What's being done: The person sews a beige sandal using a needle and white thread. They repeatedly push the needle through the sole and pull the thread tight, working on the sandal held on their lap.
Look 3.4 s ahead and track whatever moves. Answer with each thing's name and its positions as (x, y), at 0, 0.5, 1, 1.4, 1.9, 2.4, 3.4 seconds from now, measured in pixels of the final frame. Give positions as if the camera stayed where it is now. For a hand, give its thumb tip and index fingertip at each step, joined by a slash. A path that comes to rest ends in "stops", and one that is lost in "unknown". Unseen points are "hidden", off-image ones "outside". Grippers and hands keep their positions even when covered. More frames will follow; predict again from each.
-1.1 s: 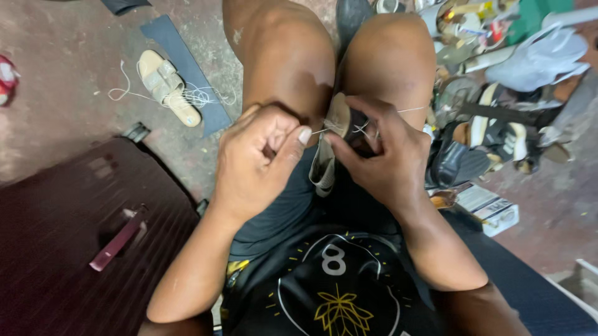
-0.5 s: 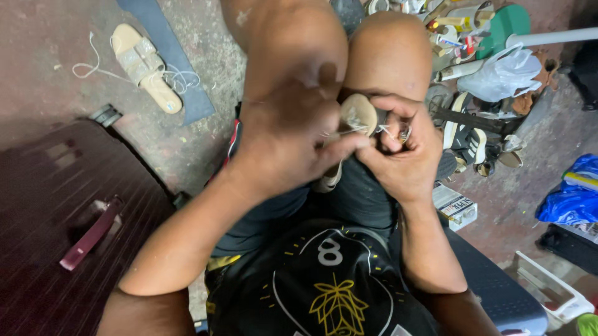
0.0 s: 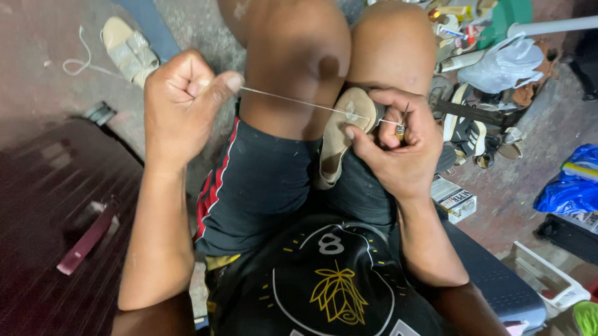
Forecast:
beige sandal with dark wedge sole: (344, 133) (349, 132) (344, 127) (348, 130) (366, 129) (370, 125) (387, 147)
white sewing thread: (313, 105) (371, 124) (341, 103) (369, 121) (390, 117) (395, 117) (425, 127)
sewing awl needle with handle: (400, 130) (409, 155) (406, 138) (403, 124) (447, 130) (452, 139) (458, 150)
left hand: (239, 80)/(199, 92) (346, 123)/(333, 112) (325, 98)/(307, 111) (334, 126)/(330, 117) (362, 121)/(331, 106) (355, 116)/(321, 109) (399, 149)/(406, 96)
right hand: (349, 130)/(378, 99) (367, 176)/(406, 88) (342, 137)/(363, 81) (368, 136)/(390, 106) (476, 105)/(452, 117) (458, 85)/(437, 108) (488, 123)/(472, 120)

